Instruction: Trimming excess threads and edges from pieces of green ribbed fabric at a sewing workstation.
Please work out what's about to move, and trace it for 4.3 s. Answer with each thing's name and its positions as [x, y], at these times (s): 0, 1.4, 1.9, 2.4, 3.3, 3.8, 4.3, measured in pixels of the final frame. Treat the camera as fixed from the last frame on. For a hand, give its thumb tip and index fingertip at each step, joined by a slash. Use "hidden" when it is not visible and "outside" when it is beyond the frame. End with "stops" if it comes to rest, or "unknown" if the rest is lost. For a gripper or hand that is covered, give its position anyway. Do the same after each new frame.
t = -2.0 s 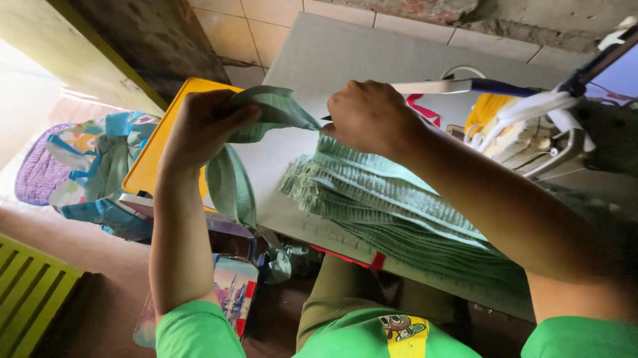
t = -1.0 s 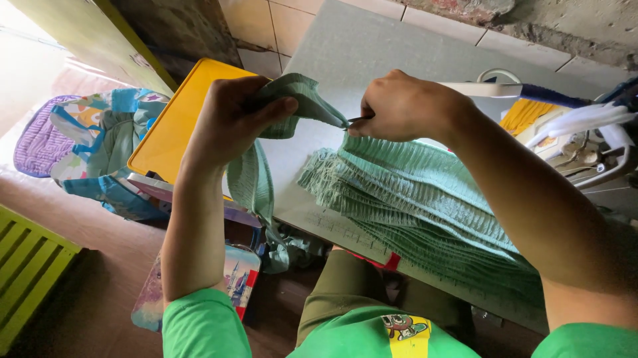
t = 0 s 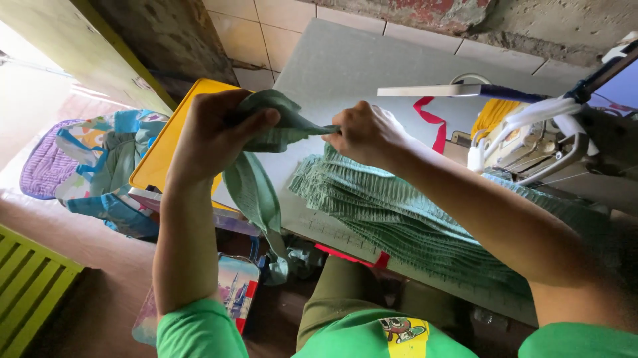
green ribbed fabric strip: [254, 139] [432, 210] [442, 194] [477, 185] stops
green ribbed fabric strip: hidden [233, 167] [249, 167] [251, 177] [247, 190] [345, 182] [500, 248]
left hand: [278, 117]/[259, 132] [240, 111]/[235, 121] [274, 120]/[264, 114] [291, 135]/[284, 126] [279, 139]/[277, 134] [294, 185]/[304, 170] [211, 181]/[222, 160]
right hand: [332, 140]/[345, 145] outside [635, 232]/outside [419, 244]/[405, 231] [333, 141]/[316, 166] [418, 184]/[428, 171] outside

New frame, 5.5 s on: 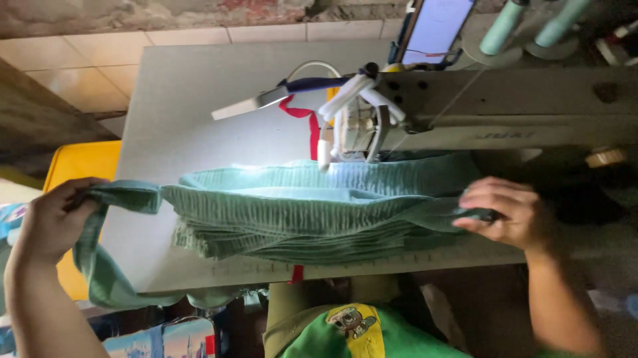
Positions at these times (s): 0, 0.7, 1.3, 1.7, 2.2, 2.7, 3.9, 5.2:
small dark thread snips: [475, 214] [463, 228] [428, 226] [536, 271] hidden hidden [150, 214] [150, 208]
green ribbed fabric strip: [319, 212] [296, 216] [286, 212] [320, 276] [342, 181] [317, 186] stops
green ribbed fabric strip: [95, 254] [89, 258] [98, 256] [97, 252] [96, 248] [117, 252] [104, 275] [105, 282]
left hand: [93, 202]/[101, 184] [59, 201]/[78, 185] [71, 199]/[88, 181] unknown
right hand: [456, 225]/[463, 208] [452, 221]/[444, 213] [421, 219]/[423, 211] [502, 289]/[502, 265] [495, 161]/[500, 154] [315, 288]/[291, 263] [146, 190]/[140, 220] [150, 192]/[156, 229]

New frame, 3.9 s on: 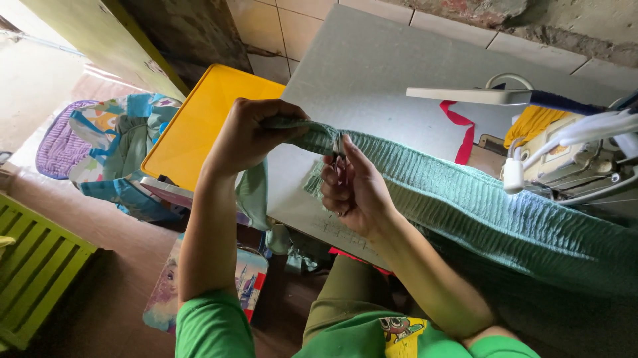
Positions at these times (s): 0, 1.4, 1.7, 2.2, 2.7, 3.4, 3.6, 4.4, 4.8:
small dark thread snips: [338, 159] [344, 155] [360, 170] hidden hidden hidden hidden [359, 149] [363, 148]
green ribbed fabric strip: [253, 189] [255, 195] [256, 203] [502, 243] [495, 219] [478, 207] [500, 207] stops
green ribbed fabric strip: hidden hidden hidden [248, 213] [240, 152] [268, 154] [260, 162] [245, 174] [245, 173]
left hand: [303, 131]/[307, 117] [307, 145]/[312, 129] [304, 153]/[304, 139] [232, 176]/[234, 169] [271, 92]/[266, 89] [301, 98]/[293, 103] [306, 99]/[292, 104] [285, 101]/[281, 100] [284, 107]/[282, 108]
right hand: [347, 137]/[327, 160] [351, 140]/[340, 174] [365, 140]/[340, 156] unknown

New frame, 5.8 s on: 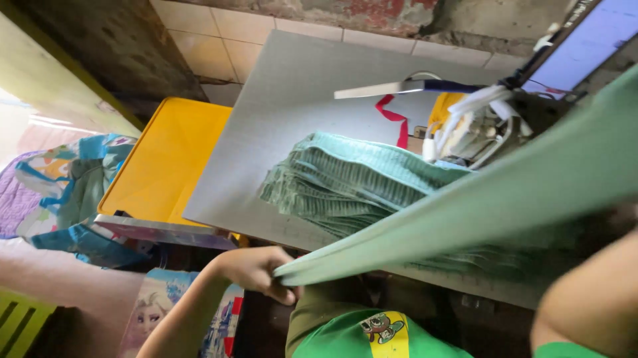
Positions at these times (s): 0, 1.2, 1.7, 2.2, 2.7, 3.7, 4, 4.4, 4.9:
small dark thread snips: hidden [409, 218] [398, 195] [394, 177] [404, 177] [416, 164] [426, 173] [404, 200] [400, 197]
green ribbed fabric strip: [459, 209] [442, 182] [443, 169] [432, 186] [442, 192] [439, 192] [438, 195] [448, 182] [456, 188]
green ribbed fabric strip: hidden [245, 182] [245, 184] [249, 188] [311, 181] [334, 168] [336, 164] [296, 209] [283, 209]
left hand: [288, 296]/[295, 292] [280, 141]/[279, 142] [291, 135]/[287, 137] [301, 130]/[297, 128] [390, 171]/[402, 158] [377, 188]/[384, 181] [378, 185]/[384, 177] [343, 162]/[339, 126] [357, 127]/[351, 117]
right hand: outside/[633, 132] [416, 200]/[406, 187] [416, 176]/[410, 171] [416, 177]/[416, 175] [421, 178]/[410, 175] [448, 148]/[445, 148] [451, 160]/[447, 156] [420, 200]/[409, 176] [409, 190]/[409, 180]

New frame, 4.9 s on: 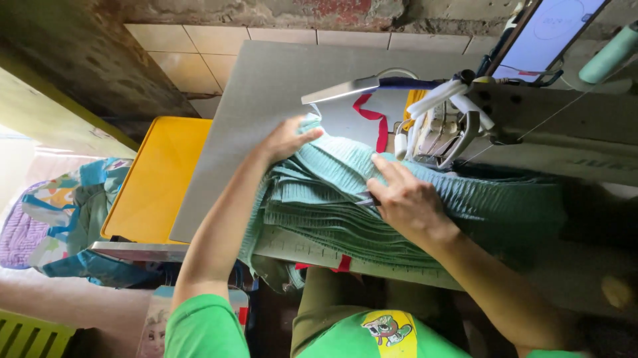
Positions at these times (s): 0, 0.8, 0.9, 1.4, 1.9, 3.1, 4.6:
green ribbed fabric strip: [424, 187] [416, 189] [417, 190] [417, 192] [403, 191] stops
green ribbed fabric strip: [255, 224] [256, 226] [255, 227] [252, 235] [251, 226] [197, 231] [396, 248]
left hand: [320, 134]/[317, 123] [300, 183]/[296, 162] [302, 180]/[289, 183] [298, 178]/[276, 186] [266, 155]/[262, 166] [229, 168]/[231, 159] [126, 232]/[144, 234]
right hand: [377, 193]/[375, 184] [354, 239]/[370, 192] [355, 235]/[370, 190] [363, 226]/[367, 190] [348, 237]/[344, 180] [250, 156]/[269, 159] outside

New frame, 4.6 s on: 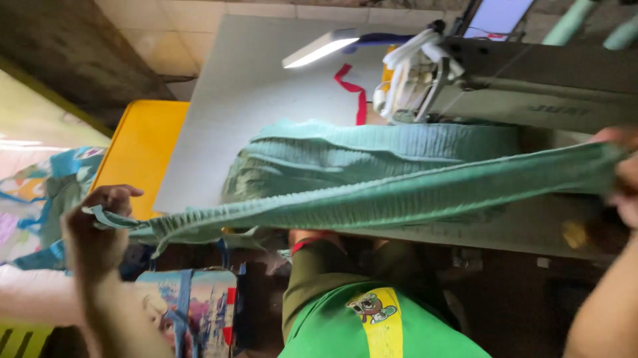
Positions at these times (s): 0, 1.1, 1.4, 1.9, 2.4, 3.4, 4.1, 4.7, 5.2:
small dark thread snips: hidden [516, 191] [502, 204] [628, 153] [606, 156] hidden [268, 102] [252, 105] [286, 120]
green ribbed fabric strip: [384, 199] [361, 100] [371, 134] [430, 146] [408, 137] [381, 123] [390, 90] stops
green ribbed fabric strip: [120, 224] [210, 116] [220, 119] [198, 175] [198, 152] [230, 111] [234, 111] [221, 111] [244, 104]
left hand: [119, 191]/[136, 197] [196, 60]/[202, 81] [211, 77]/[212, 89] [208, 160]/[206, 167] [216, 131]/[212, 138] [238, 81]/[243, 81] [231, 91]/[239, 63] [228, 94]/[236, 62] [259, 109]/[251, 73]
right hand: [606, 160]/[598, 148] [509, 216]/[494, 207] [502, 236]/[478, 218] [618, 176]/[614, 174] [564, 147]/[575, 149] [487, 174]/[492, 151] [267, 86]/[250, 109] [250, 76]/[248, 102] [268, 89]/[268, 104]

